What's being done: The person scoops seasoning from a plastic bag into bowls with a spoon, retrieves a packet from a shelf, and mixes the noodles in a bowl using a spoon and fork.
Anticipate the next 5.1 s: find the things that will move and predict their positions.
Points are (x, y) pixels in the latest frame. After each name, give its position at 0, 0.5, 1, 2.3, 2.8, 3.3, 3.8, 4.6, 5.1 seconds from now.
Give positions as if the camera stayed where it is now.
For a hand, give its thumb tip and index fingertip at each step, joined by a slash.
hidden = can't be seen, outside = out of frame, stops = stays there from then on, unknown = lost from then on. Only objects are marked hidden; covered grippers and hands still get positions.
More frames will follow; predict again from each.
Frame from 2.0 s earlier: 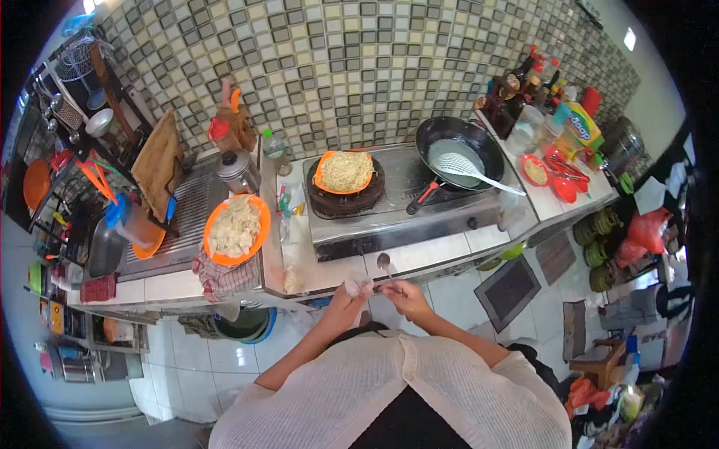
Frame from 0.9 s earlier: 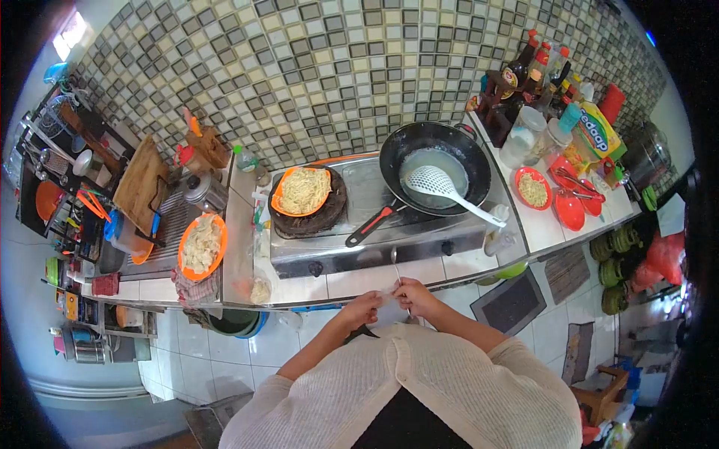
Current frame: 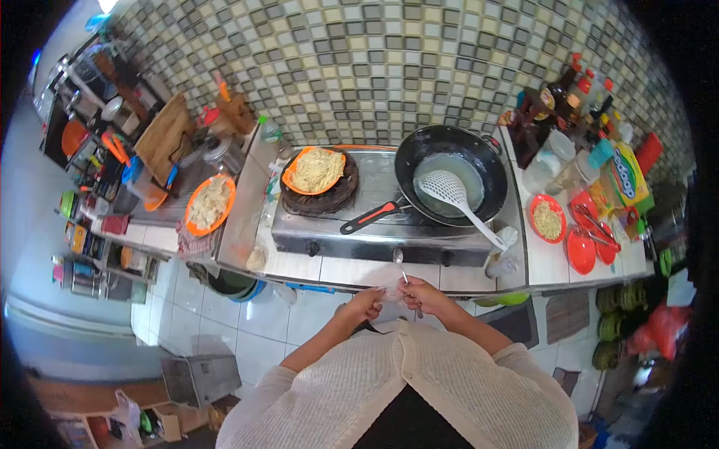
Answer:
small clear plastic bag of white seasoning: (391, 294) (356, 290) (323, 281) (317, 274) (378, 225) (532, 233) (576, 230) (576, 241) (570, 245)
long metal spoon: (404, 277) (370, 277) (324, 250) (383, 251) (496, 227) (600, 194) (627, 209) (603, 213) (593, 220)
left hand: (382, 290)/(384, 293) (348, 288)/(356, 293) (326, 284)/(328, 274) (311, 261)/(316, 253) (376, 206)/(382, 207) (539, 227)/(521, 217) (587, 238)/(573, 217) (584, 248)/(574, 230) (578, 253)/(566, 236)
right hand: (400, 286)/(399, 286) (366, 280)/(364, 284) (323, 258)/(319, 261) (383, 262)/(382, 254) (512, 208)/(490, 217) (604, 187)/(601, 183) (633, 205)/(626, 208) (610, 197)/(606, 203) (603, 198)/(600, 205)

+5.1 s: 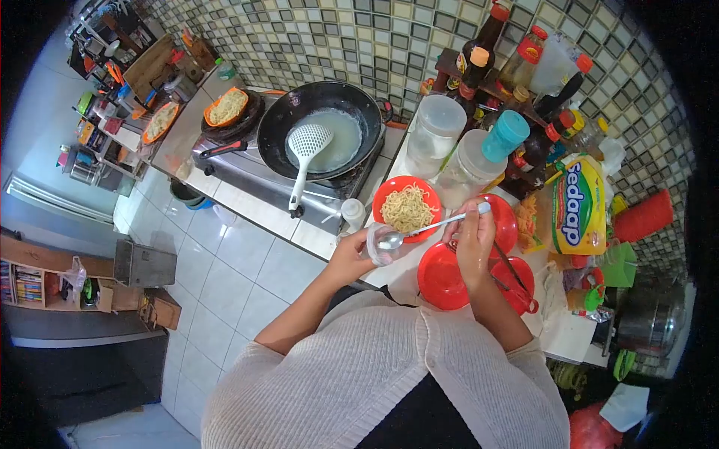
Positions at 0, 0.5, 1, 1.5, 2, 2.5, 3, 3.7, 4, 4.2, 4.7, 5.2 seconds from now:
small clear plastic bag of white seasoning: (385, 246) (393, 246) (394, 248) (391, 258) (275, 268) (148, 299) (102, 266) (89, 237) (81, 203) (81, 189) (80, 184) (79, 179)
long metal spoon: (431, 227) (435, 237) (435, 241) (397, 259) (272, 246) (141, 286) (96, 259) (84, 237) (76, 203) (76, 190) (74, 187) (74, 181)
left hand: (390, 262)/(389, 232) (400, 261)/(400, 234) (401, 263)/(402, 236) (396, 267)/(398, 243) (274, 262)/(283, 260) (145, 295)/(148, 291) (99, 263)/(102, 261) (87, 235)/(89, 234) (78, 203)/(80, 202) (78, 189)/(81, 187) (76, 185)/(78, 185) (76, 179)/(78, 180)
right hand: (471, 203)/(461, 212) (465, 224)/(458, 230) (468, 228)/(461, 235) (411, 251)/(408, 249) (297, 240)/(293, 233) (168, 270)/(171, 272) (131, 216)/(134, 214) (97, 185)/(98, 183) (95, 155)/(96, 154) (97, 126)/(98, 126) (111, 86)/(110, 82) (106, 87)/(106, 85)

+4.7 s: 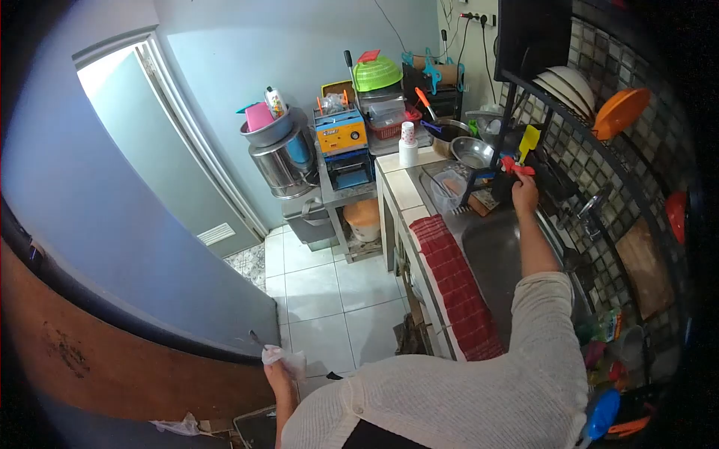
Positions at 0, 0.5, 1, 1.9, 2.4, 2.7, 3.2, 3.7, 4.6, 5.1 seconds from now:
small clear plastic bag of white seasoning: (285, 359) (290, 345) (288, 357) (279, 439) outside hidden hidden hidden hidden hidden
long metal spoon: (259, 342) (267, 327) (268, 339) (275, 407) outside outside hidden hidden hidden hidden
metal spoon: hidden hidden (523, 155) (419, 429) outside hidden hidden hidden hidden hidden
left hand: (272, 352)/(275, 348) (277, 337)/(282, 334) (277, 349)/(283, 348) (280, 419)/(287, 419) outside outside unknown
right hand: (518, 182)/(519, 166) (515, 172)/(517, 168) (531, 148)/(532, 144) (438, 400)/(432, 401) outside unknown

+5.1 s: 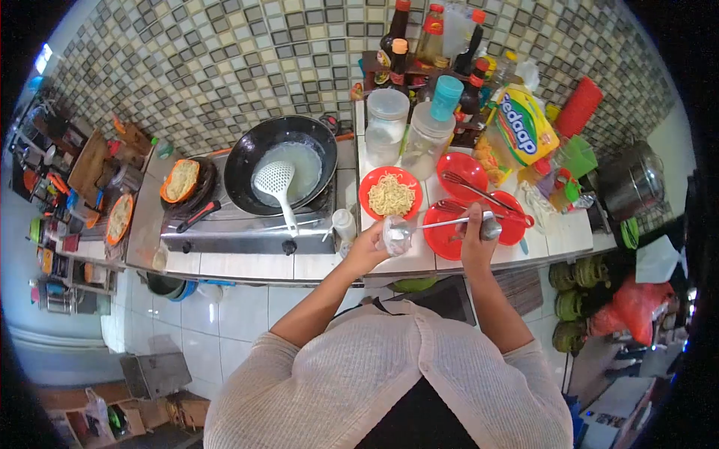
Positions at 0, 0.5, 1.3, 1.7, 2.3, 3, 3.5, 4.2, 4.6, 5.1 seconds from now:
small clear plastic bag of white seasoning: (394, 239) (407, 228) (424, 241) stops
long metal spoon: (438, 224) (439, 198) (435, 158) (439, 158) (438, 163) (423, 144) (437, 154) (432, 174) (430, 176) (436, 183)
metal spoon: (483, 230) (480, 184) (478, 152) (477, 148) (466, 155) (474, 155) (417, 174) (373, 190) (372, 186) (374, 181)
left hand: (402, 252)/(401, 223) (413, 234)/(399, 210) (425, 246)/(421, 231) (407, 257)/(412, 237) (387, 183)/(380, 177) (452, 204)/(467, 190) (384, 181)/(403, 193) (368, 186)/(364, 190) (367, 181)/(368, 189) (367, 176)/(372, 188)
right hand: (474, 204)/(464, 217) (467, 163)/(464, 177) (466, 137)/(460, 147) (465, 134)/(462, 145) (452, 144)/(451, 150) (461, 129)/(451, 137) (458, 154)/(461, 159) (445, 172)/(443, 173) (447, 166)/(440, 172) (458, 181)/(452, 183)

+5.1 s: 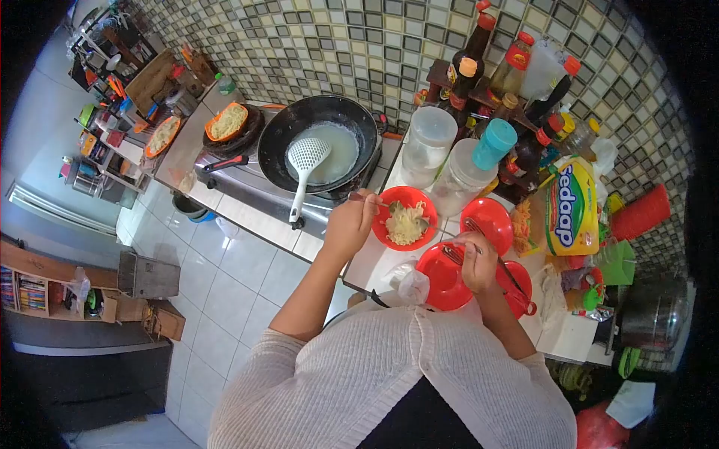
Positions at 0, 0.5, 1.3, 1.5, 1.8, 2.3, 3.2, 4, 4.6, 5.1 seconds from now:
long metal spoon: (444, 232) (427, 231) (448, 215) (449, 209) (453, 217) (434, 215) (432, 220) (453, 218) (441, 217) (452, 212)
metal spoon: (380, 203) (397, 214) (383, 197) (381, 189) (375, 201) (384, 201) (397, 206) (375, 205) stops
left hand: (372, 196)/(377, 208) (397, 207)/(388, 217) (384, 192)/(384, 202) (379, 187)/(381, 201) (375, 191)/(368, 203) (387, 199)/(378, 197) (399, 200)/(390, 200) (373, 198)/(370, 204) (376, 196)/(373, 201) (373, 193)/(371, 198)
right hand: (467, 241)/(462, 239) (436, 237)/(436, 234) (475, 208)/(466, 211) (482, 206)/(472, 208) (470, 222)/(467, 224) (444, 214)/(443, 214) (441, 226)/(443, 223) (476, 217)/(469, 222) (460, 209)/(451, 216) (479, 202)/(466, 207)

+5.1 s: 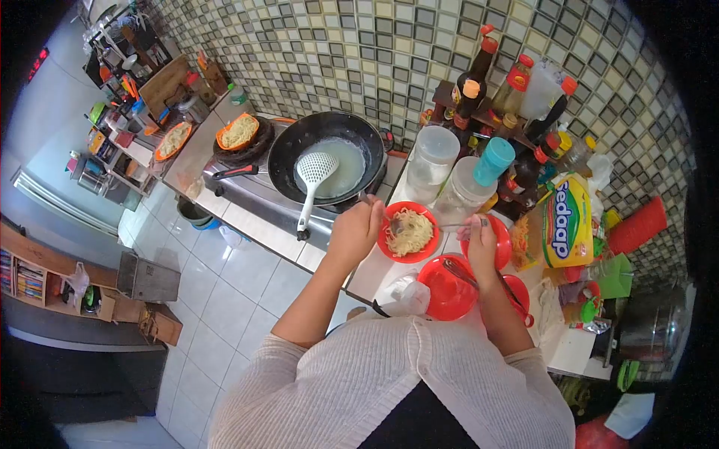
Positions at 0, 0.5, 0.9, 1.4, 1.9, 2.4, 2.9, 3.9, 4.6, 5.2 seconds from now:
long metal spoon: (453, 226) (442, 232) (445, 224) (446, 226) (449, 224) (453, 232) (448, 230) (431, 233) (445, 232) (454, 225)
metal spoon: (383, 213) (386, 222) (381, 212) (372, 213) (385, 206) (373, 215) (385, 216) (385, 221) (387, 215) (368, 202)
left hand: (380, 205)/(378, 210) (387, 214)/(382, 217) (378, 203)/(380, 212) (372, 205)/(370, 212) (384, 203)/(383, 218) (371, 207)/(369, 218) (383, 208)/(377, 220) (383, 208)/(379, 218) (385, 208)/(382, 209) (364, 196)/(366, 203)
right hand: (479, 217)/(467, 222) (453, 231)/(453, 231) (474, 217)/(463, 221) (462, 226)/(460, 227) (482, 219)/(469, 223) (466, 236)/(464, 238) (462, 226)/(457, 230) (445, 232)/(446, 232) (473, 225)/(461, 231) (477, 225)/(472, 230)

